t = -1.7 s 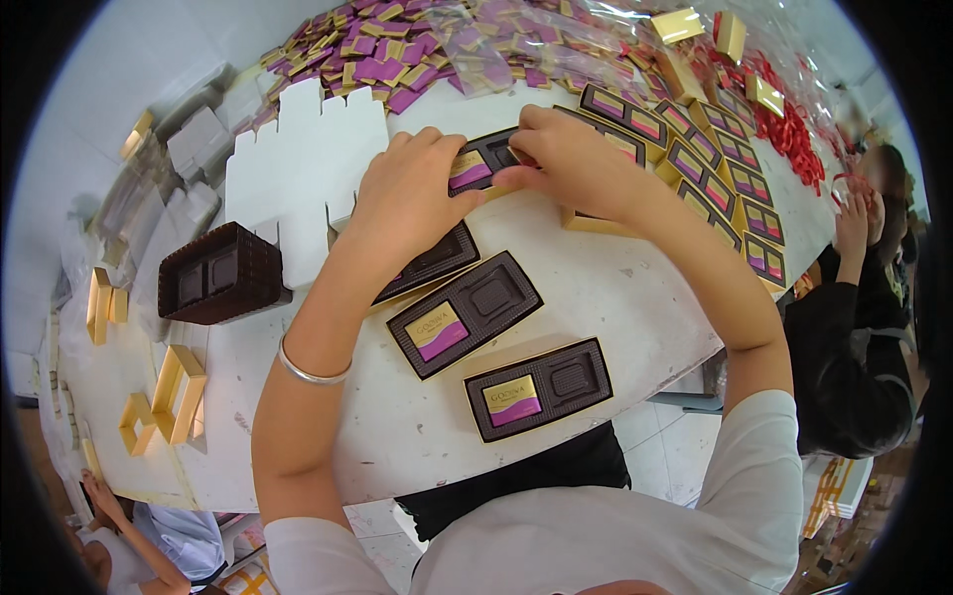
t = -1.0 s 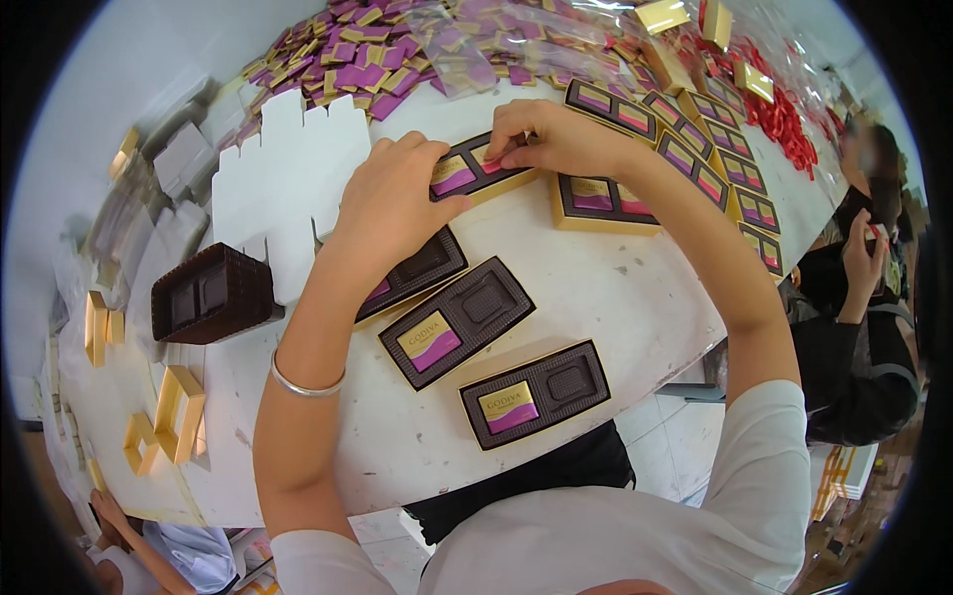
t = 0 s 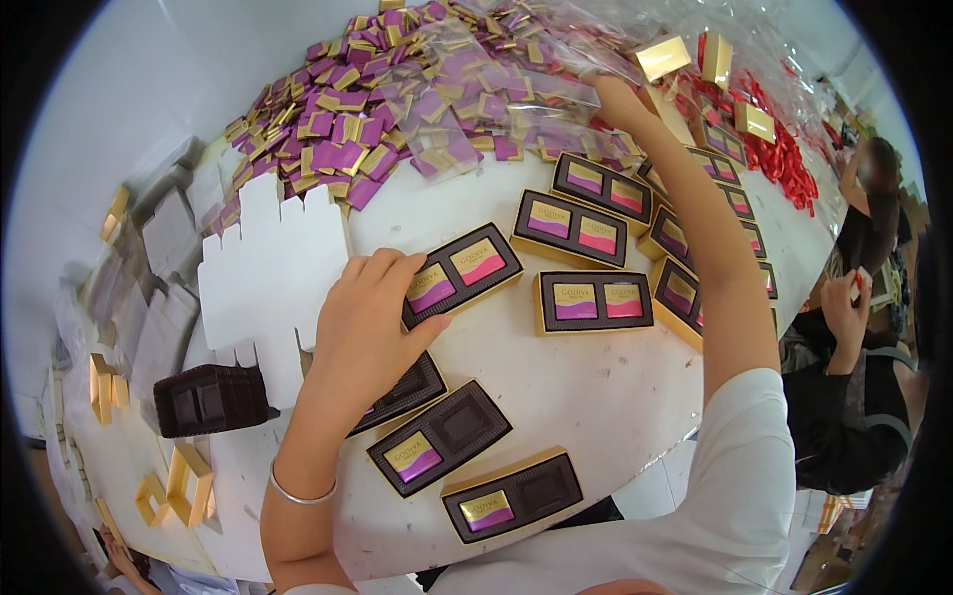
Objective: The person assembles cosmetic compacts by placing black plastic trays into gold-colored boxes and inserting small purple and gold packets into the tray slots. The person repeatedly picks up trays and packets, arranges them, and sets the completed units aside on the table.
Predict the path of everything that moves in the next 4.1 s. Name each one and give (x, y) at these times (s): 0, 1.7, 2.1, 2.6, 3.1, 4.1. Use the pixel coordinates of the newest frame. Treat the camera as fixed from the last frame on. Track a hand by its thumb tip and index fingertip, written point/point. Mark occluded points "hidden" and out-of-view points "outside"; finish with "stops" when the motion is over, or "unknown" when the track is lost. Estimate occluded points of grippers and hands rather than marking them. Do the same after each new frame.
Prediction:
gold box with dark tray: (399, 391) (376, 387) stops
left hand: (436, 323)/(419, 264) (356, 375)/(347, 342) (356, 374)/(352, 345) (331, 361)/(320, 337) (353, 376)/(333, 339) (429, 484)/(405, 426)
right hand: (595, 99)/(583, 83) (441, 371)/(409, 371) (438, 428)/(419, 365) (643, 116)/(642, 111) (624, 121)/(626, 110) (502, 446)/(478, 432)

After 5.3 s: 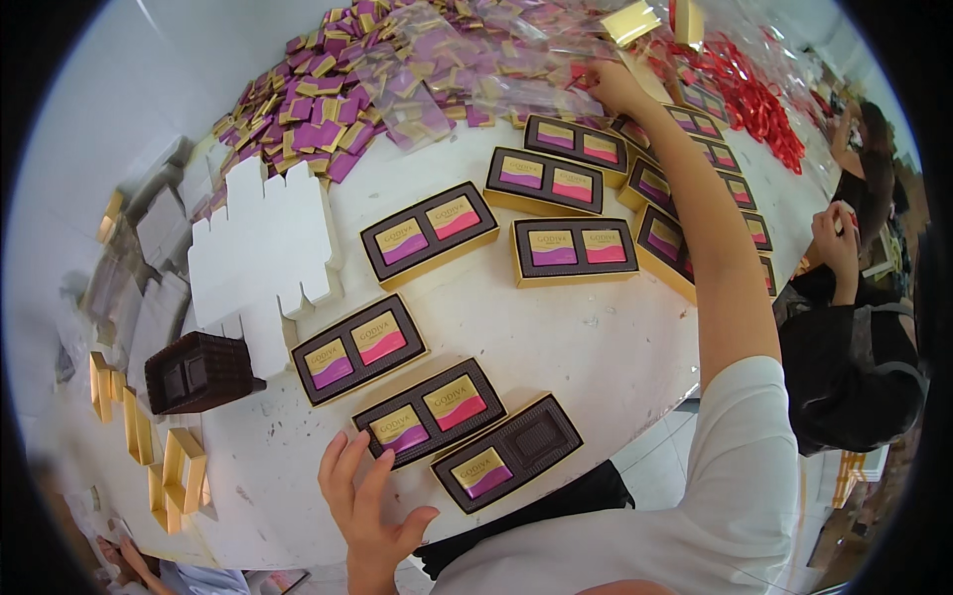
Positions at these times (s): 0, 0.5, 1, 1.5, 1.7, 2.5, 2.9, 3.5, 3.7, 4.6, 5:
gold box with dark tray: (357, 348) (357, 348) (357, 348) (383, 343) (483, 316) (531, 198) stops
gold box with dark tray: (429, 412) (429, 412) (429, 412) (445, 399) (536, 380) (590, 249) stops
gold box with dark tray: (506, 452) (506, 452) (506, 452) (491, 469) (568, 460) (608, 337) stops
pink and gold packet: (377, 336) (377, 336) (377, 336) (408, 336) (513, 316) (552, 199) stops
pink and gold packet: (454, 402) (454, 402) (454, 402) (464, 389) (561, 372) (608, 249) stops
pink and gold packet: (584, 74) (575, 183) (527, 419) (514, 436) (540, 414) (649, 300) stops
empty gold box: (185, 470) (185, 470) (185, 470) (185, 470) (185, 470) (185, 470) (185, 470) (206, 478) (287, 533) (480, 485) (480, 485)
empty gold box: (162, 498) (162, 498) (162, 498) (162, 498) (162, 498) (162, 498) (162, 498) (167, 489) (212, 530) (436, 430) (444, 417)
empty gold box: (137, 427) (137, 427) (137, 427) (137, 427) (137, 427) (137, 427) (137, 427) (141, 434) (167, 471) (420, 358) (420, 358)
left hand: (443, 508)/(382, 453) (483, 520)/(436, 457) (479, 476)/(463, 416) (451, 404)/(416, 333) (535, 383)/(523, 312) (221, 362)/(174, 323) (165, 476)/(133, 458) (162, 468)/(151, 460) (204, 507)/(190, 508) (177, 391)/(177, 394) (122, 387)/(105, 374)
right hand: (585, 87)/(585, 81) (624, 248)/(607, 231) (546, 437)/(543, 437) (491, 480)/(459, 402) (559, 447)/(557, 378) (686, 320)/(688, 252) (393, 428)/(337, 416) (235, 480)/(228, 480) (325, 532)/(321, 531) (493, 454)/(456, 413) (481, 386)/(448, 368)

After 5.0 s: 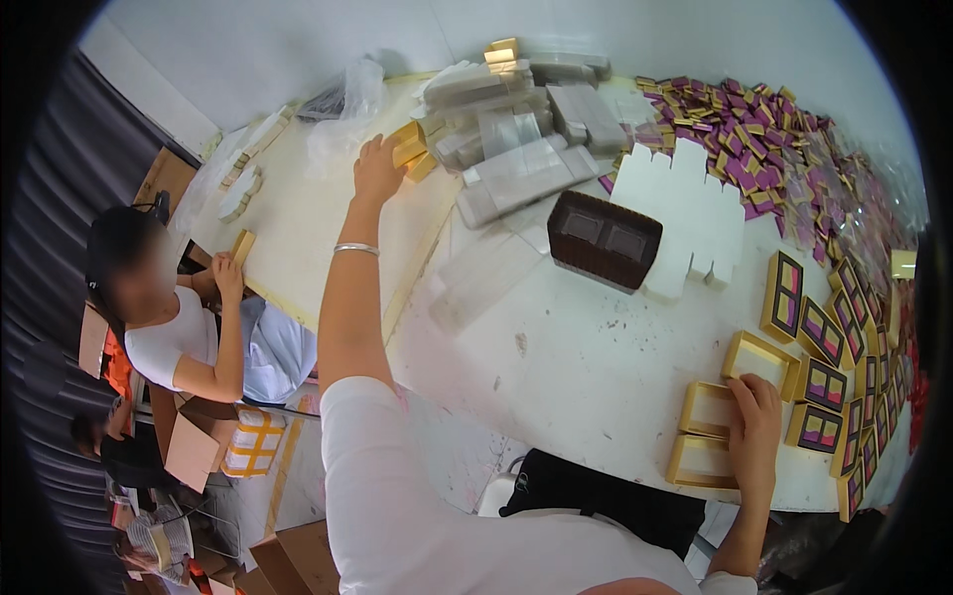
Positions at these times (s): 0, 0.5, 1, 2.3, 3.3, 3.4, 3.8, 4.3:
empty gold box: (710, 411) (715, 419) (721, 396) (735, 409) stops
empty gold box: (404, 144) (494, 354) (647, 359) stops
dark plastic tray: hidden hidden hidden hidden (778, 361) (795, 341) (771, 359) (755, 356)
left hand: (404, 168)/(396, 145) (474, 379)/(487, 372) (635, 399)/(649, 386) (348, 187)/(349, 180) (725, 360)/(763, 300) (744, 355)/(770, 294) (727, 378)/(751, 321) (719, 371)/(746, 324)
right hand: (738, 409)/(736, 384) (742, 418)/(735, 390) (742, 388)/(727, 357) (698, 339)/(695, 309) (802, 343)/(781, 313) (795, 378)/(800, 320) (780, 384)/(783, 342) (789, 379)/(777, 349)

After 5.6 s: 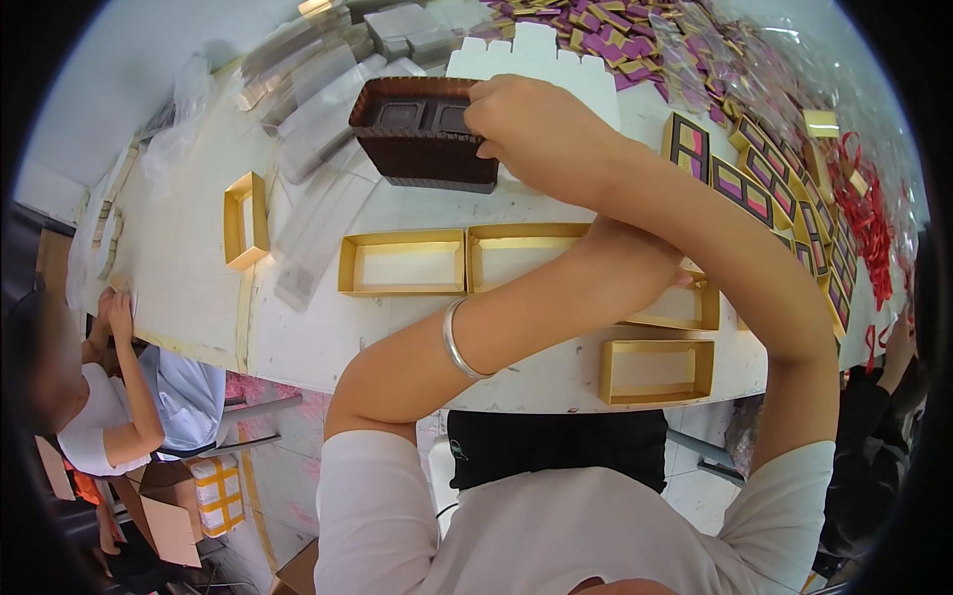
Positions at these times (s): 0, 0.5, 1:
dark plastic tray: (421, 110) (724, 201) (720, 291)
left hand: (686, 269)/(693, 232) (692, 227)/(752, 162) (641, 342)/(673, 254)
right hand: (481, 146)/(498, 141) (780, 161)/(752, 156) (740, 335)/(740, 287)

